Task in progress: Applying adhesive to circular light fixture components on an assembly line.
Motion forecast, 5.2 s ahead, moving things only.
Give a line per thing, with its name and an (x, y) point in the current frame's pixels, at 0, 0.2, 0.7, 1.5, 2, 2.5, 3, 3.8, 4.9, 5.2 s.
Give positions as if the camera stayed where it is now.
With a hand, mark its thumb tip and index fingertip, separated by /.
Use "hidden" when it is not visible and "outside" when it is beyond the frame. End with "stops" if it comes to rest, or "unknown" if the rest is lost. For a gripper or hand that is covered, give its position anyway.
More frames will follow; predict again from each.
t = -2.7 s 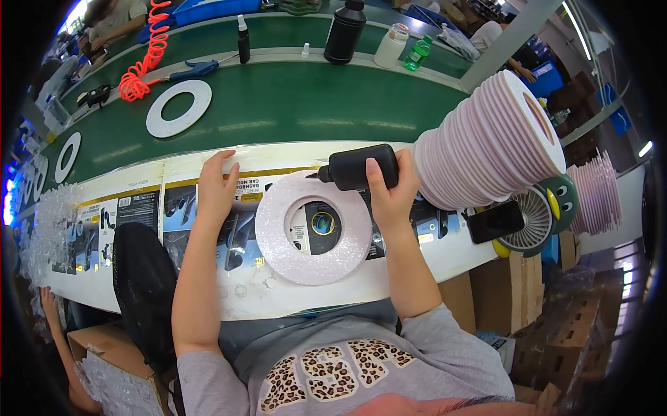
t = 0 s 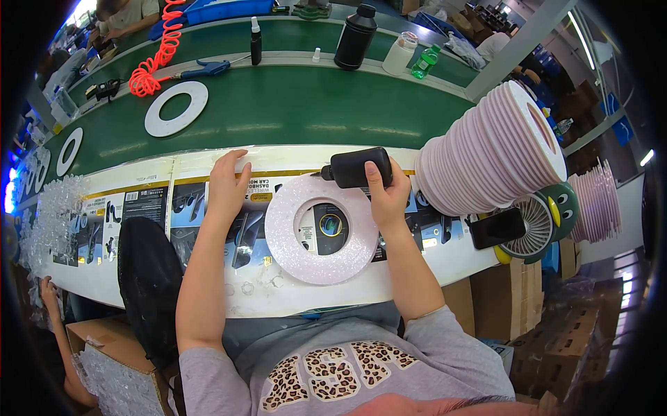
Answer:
black glue bottle with nozzle: (357, 168) (356, 168) (356, 169) (363, 177) (361, 175) (360, 176) (372, 174) (372, 174) (378, 168) (373, 155)
right hand: (368, 163)/(365, 161) (367, 163)/(365, 162) (366, 163)/(365, 163) (374, 166)/(372, 167) (371, 166)/(368, 168) (370, 166)/(368, 168) (381, 163)/(380, 166) (383, 162)/(380, 169) (399, 153)/(391, 158) (400, 141)/(398, 140)

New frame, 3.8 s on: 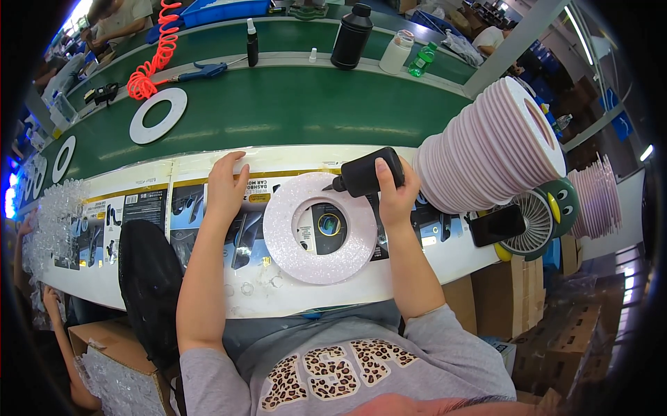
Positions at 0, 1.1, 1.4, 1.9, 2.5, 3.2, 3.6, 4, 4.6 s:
black glue bottle with nozzle: (369, 173) (375, 167) (370, 154) (337, 146) (302, 152) (293, 156) (291, 160) (284, 171) (284, 171)
right hand: (380, 161)/(377, 168) (396, 152)/(388, 157) (397, 140)/(395, 139) (362, 109)/(349, 115) (320, 97)/(309, 126) (307, 103)/(300, 133) (304, 106)/(296, 138) (292, 114)/(285, 149) (291, 116)/(284, 148)

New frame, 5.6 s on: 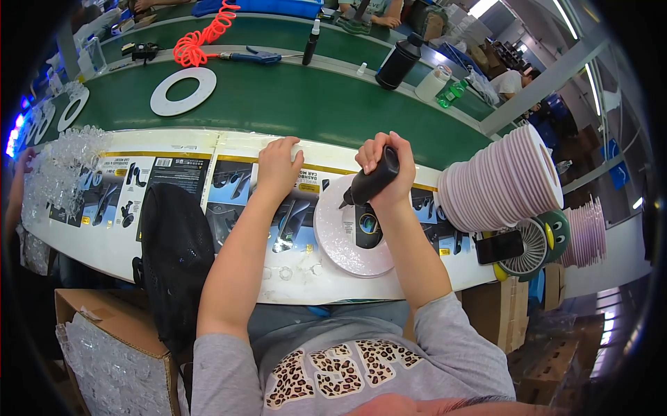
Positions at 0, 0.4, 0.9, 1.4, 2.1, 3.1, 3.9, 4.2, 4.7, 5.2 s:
black glue bottle with nozzle: (373, 176) (372, 176) (378, 169) (377, 169) (405, 162) (423, 174) (420, 176) (417, 176) (414, 174) (403, 160)
flat white ring: (361, 224) (361, 224) (361, 224) (361, 224) (361, 224) (374, 219) (306, 92) stops
right hand: (394, 133)/(384, 160) (391, 132)/(381, 160) (402, 128)/(389, 150) (399, 128)/(388, 152) (437, 135)/(423, 145) (448, 166)/(437, 163) (447, 168)/(435, 165) (442, 166)/(431, 164) (442, 160)/(429, 159) (427, 130)/(411, 138)

